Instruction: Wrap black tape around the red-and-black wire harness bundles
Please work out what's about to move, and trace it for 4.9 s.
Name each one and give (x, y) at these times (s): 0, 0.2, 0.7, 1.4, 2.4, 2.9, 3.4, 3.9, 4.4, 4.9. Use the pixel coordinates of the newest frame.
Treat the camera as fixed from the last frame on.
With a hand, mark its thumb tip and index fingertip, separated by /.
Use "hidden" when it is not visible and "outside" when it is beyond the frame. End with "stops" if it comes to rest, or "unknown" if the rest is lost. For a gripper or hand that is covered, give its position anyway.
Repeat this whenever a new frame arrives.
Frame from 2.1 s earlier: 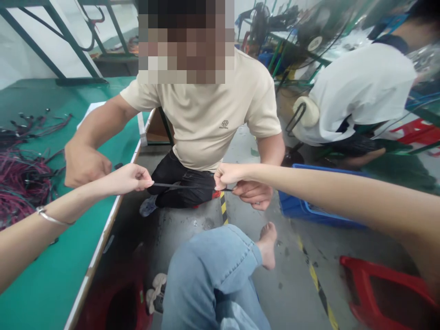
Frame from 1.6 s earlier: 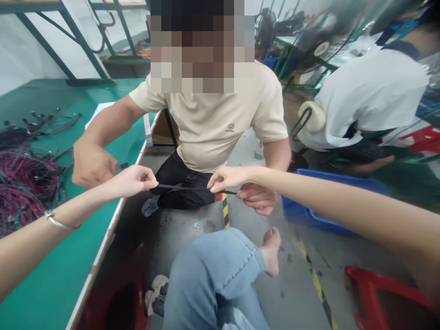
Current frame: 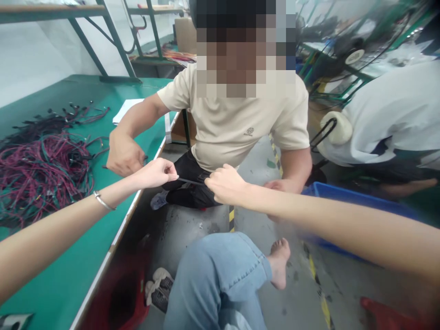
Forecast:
black-taped wire harness: (194, 182) (195, 181) (196, 184) (202, 179) (197, 181) (206, 185) (217, 191) (211, 185) (215, 138) (215, 138)
left hand: (177, 177)/(173, 179) (177, 176)/(172, 179) (174, 177)/(170, 180) (173, 180)/(174, 182) (174, 181)/(179, 182) (193, 188)/(195, 189) (218, 194)/(215, 193) (199, 185)/(206, 181) (208, 277)/(210, 250) (208, 279)/(207, 253)
right hand: (216, 188)/(215, 187) (214, 188)/(216, 187) (210, 189)/(203, 197) (211, 194)/(213, 193) (204, 189)/(201, 191) (213, 192)/(212, 197) (226, 199)/(230, 204) (252, 189)/(250, 190) (235, 274)/(231, 253) (237, 270)/(230, 251)

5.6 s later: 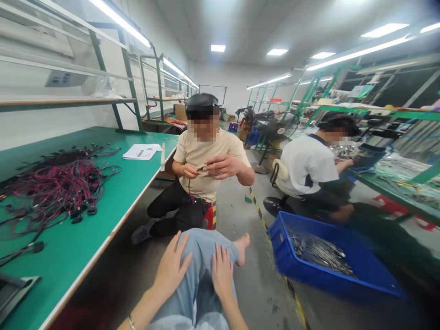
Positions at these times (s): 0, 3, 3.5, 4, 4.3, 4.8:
right hand: (214, 258)/(217, 246) (204, 255)/(208, 247) (205, 252)/(208, 249) (206, 253)/(208, 250) (206, 251)/(206, 250) (205, 250)/(204, 249)

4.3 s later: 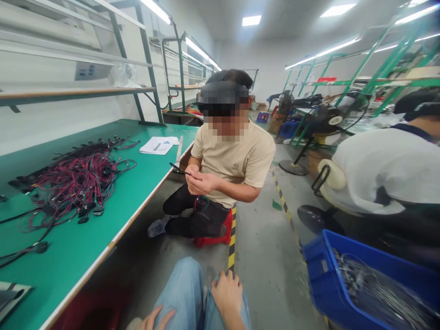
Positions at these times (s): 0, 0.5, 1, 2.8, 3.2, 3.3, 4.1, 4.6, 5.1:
black-taped wire harness: (188, 173) (188, 173) (188, 173) (188, 173) (188, 173) (188, 173) (177, 212) (186, 228) (191, 230)

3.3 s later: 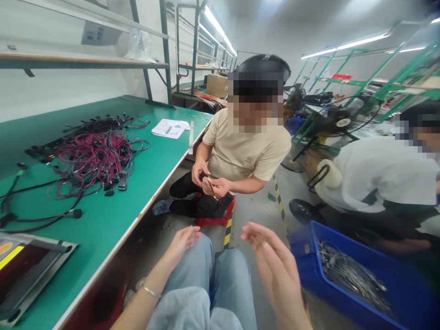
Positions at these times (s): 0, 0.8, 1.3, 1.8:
black-taped wire harness: (209, 184) (207, 191) (213, 205) (215, 208)
left hand: (193, 226)/(200, 228) (216, 207)/(216, 215) (219, 224)/(222, 228) (215, 225)/(218, 227)
right hand: (263, 246)/(248, 229) (211, 197)/(206, 199) (213, 205)/(210, 207) (214, 201)/(211, 203)

